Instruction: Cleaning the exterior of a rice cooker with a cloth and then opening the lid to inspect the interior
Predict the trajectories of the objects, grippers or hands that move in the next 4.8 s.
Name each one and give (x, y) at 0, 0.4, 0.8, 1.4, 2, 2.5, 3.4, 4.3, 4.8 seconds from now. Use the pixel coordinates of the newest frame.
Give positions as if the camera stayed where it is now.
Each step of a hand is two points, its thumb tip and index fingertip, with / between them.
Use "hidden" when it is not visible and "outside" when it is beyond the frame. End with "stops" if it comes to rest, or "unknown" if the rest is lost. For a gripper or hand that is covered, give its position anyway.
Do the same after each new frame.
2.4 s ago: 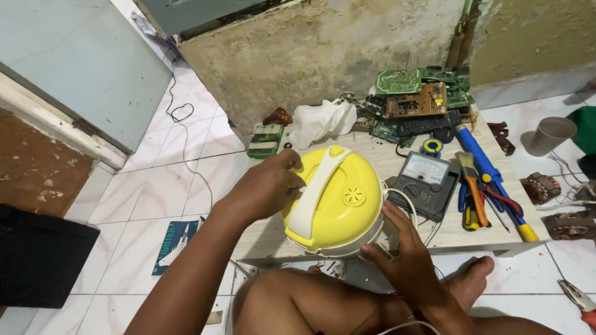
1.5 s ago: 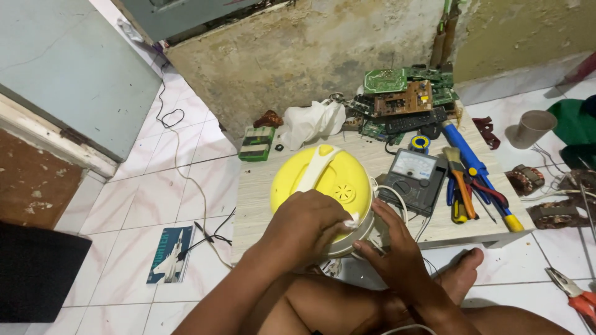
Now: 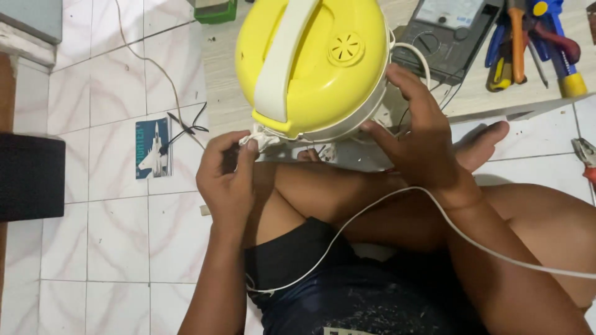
yellow and white rice cooker: (315, 63) (311, 57) (313, 54) (320, 48) (323, 57) (318, 42) (321, 36) (298, 43) (291, 45)
small white wiping cloth: (259, 140) (275, 136) (295, 133) (358, 111) (398, 90) (342, 92) (387, 6) outside outside
left hand: (249, 142)/(246, 135) (270, 145)/(271, 136) (294, 140)/(296, 134) (356, 123)/(366, 118) (307, 51)/(307, 24) (298, 18)/outside (297, 29)/outside (274, 34)/outside (281, 19)/outside
right hand: (363, 123)/(393, 72) (365, 124)/(390, 71) (363, 123)/(394, 70) (374, 117)/(403, 68) (402, 103)/(411, 84) (339, 102)/(344, 95) (391, 20)/(391, 1) outside (374, 11)/outside

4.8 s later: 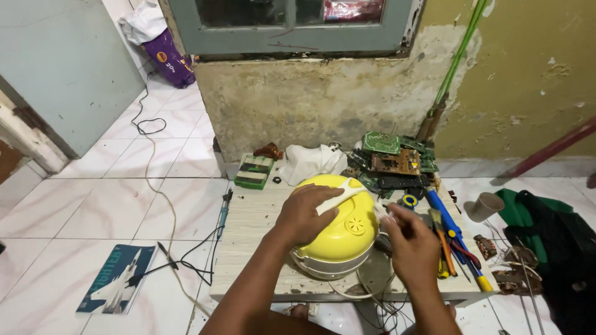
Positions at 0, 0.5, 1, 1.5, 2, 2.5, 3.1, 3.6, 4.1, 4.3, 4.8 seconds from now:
yellow and white rice cooker: (333, 225) (326, 227) (322, 224) (320, 224) (321, 224) (324, 223) (323, 221) (320, 221) (320, 222) (325, 221) (329, 219)
small white wiping cloth: (382, 213) hidden hidden hidden (335, 216) (331, 224) (321, 229) (305, 256) (302, 260) (327, 259) (373, 225)
left hand: (332, 211)/(341, 191) (325, 199)/(335, 192) (302, 195)/(316, 188) (293, 207)/(304, 199) (292, 208)/(301, 200) (294, 211)/(302, 201) (292, 210)/(299, 201) (281, 210)/(298, 200) (302, 218)/(305, 207) (316, 228)/(310, 208) (333, 236)/(324, 208)
right hand: (382, 220)/(389, 206) (339, 217)/(335, 218) (351, 204)/(359, 201) (353, 207)/(359, 204) (345, 220)/(344, 221) (334, 230)/(332, 220) (326, 236)/(326, 227) (308, 264)/(306, 261) (309, 264)/(303, 252) (335, 265)/(330, 255) (381, 242)/(378, 225)

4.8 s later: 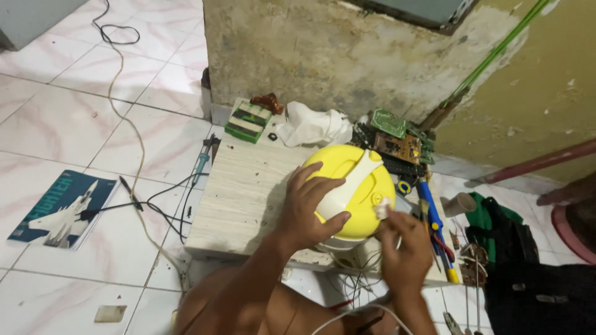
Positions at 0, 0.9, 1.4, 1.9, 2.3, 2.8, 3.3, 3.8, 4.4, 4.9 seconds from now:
yellow and white rice cooker: (346, 195) (345, 197) (336, 199) (338, 199) (343, 198) (316, 196) (314, 198) (326, 189) (338, 194) (342, 196)
small white wiping cloth: (383, 209) (385, 169) (378, 177) (375, 180) (410, 209) (384, 189) (354, 252) (385, 193) (397, 198) (372, 199)
left hand: (346, 214)/(342, 183) (358, 216)/(349, 185) (356, 216)/(348, 186) (358, 216)/(348, 185) (355, 217)/(347, 189) (383, 256)/(359, 219) (279, 159)/(283, 147) (285, 173)/(281, 165) (294, 178)/(290, 165) (351, 227)/(330, 171)
right hand: (386, 227)/(389, 211) (383, 174)/(388, 170) (374, 183)/(377, 179) (371, 188)/(373, 186) (393, 222)/(415, 214) (389, 192)/(388, 192) (359, 262)/(362, 260) (391, 196)/(391, 195) (402, 202)/(406, 201) (378, 204)/(378, 199)

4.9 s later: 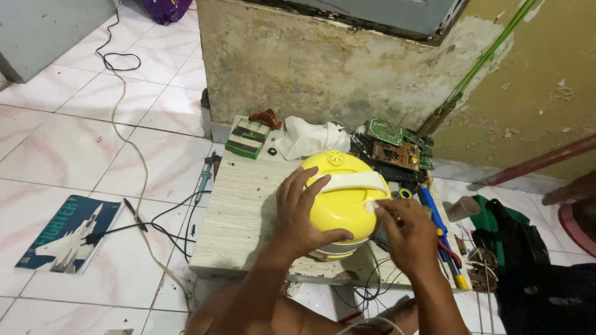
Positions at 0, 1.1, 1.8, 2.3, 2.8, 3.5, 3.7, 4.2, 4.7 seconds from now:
yellow and white rice cooker: (341, 205) (334, 202) (336, 198) (336, 198) (336, 200) (332, 199) (330, 198) (337, 198) (331, 200)
small white wiping cloth: (372, 206) (347, 192) (331, 196) (326, 194) (329, 194) (356, 194) (348, 191) (331, 195) (314, 199)
left hand: (352, 235)/(327, 180) (351, 238)/(320, 172) (344, 232)/(317, 172) (333, 220)/(318, 171) (330, 225)/(317, 170) (350, 234)/(314, 171) (347, 234)/(311, 170) (320, 215)/(296, 165) (330, 234)/(291, 163)
right hand: (378, 211)/(378, 205) (352, 197)/(356, 193) (340, 202)/(334, 195) (332, 204)/(331, 193) (331, 203)/(333, 191) (368, 199)/(367, 192) (360, 199)/(355, 191) (305, 213)/(303, 207) (325, 205)/(321, 199)

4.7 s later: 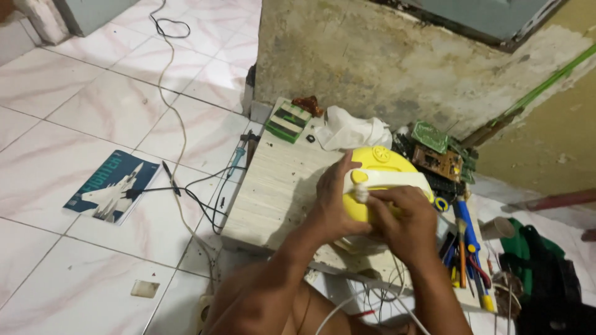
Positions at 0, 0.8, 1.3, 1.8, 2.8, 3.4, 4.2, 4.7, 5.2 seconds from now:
yellow and white rice cooker: (380, 197) (384, 203) (394, 205) (392, 202) (404, 211) (413, 217) (401, 222) (418, 223) (416, 222)
small white wiping cloth: (361, 194) (409, 175) (436, 177) (408, 194) (442, 239) (419, 264) (431, 228) (413, 244) (419, 240)
left hand: (371, 231)/(346, 154) (383, 238)/(353, 156) (387, 236)/(358, 158) (396, 233)/(367, 167) (383, 207)/(370, 169) (416, 199)/(412, 173) (421, 189)/(400, 165) (440, 197)/(416, 170) (439, 196)/(415, 168)
right hand: (371, 202)/(369, 195) (415, 183)/(415, 180) (444, 185)/(443, 183) (417, 204)/(413, 197) (451, 248)/(446, 242) (423, 272)/(426, 254) (438, 231)/(438, 222) (412, 246)/(414, 243) (416, 244)/(420, 242)

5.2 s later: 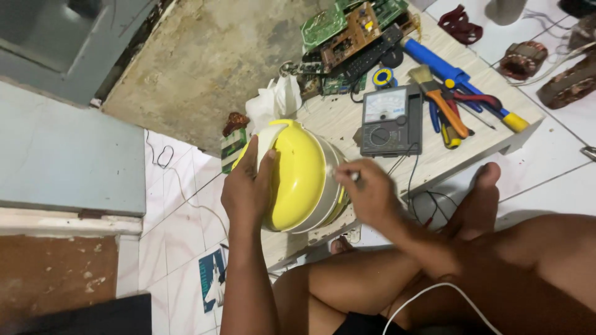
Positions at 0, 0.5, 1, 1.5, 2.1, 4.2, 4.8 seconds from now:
yellow and white rice cooker: (294, 177) (297, 180) (294, 182) (300, 183) (291, 174) (289, 165) (278, 178)
small white wiping cloth: (333, 172) (338, 182) (310, 221) (303, 239) (343, 166) (404, 165) (304, 128)
left hand: (272, 151)/(255, 139) (273, 151)/(256, 140) (249, 150)/(253, 142) (246, 143)/(253, 147) (251, 64)/(237, 69) (238, 189)/(233, 183) (289, 221)/(269, 202)
right hand: (334, 178)/(336, 172) (347, 191)/(342, 184) (316, 224)/(318, 217) (313, 249)/(315, 250) (343, 168)/(344, 162) (392, 165)/(398, 156) (310, 132)/(311, 118)

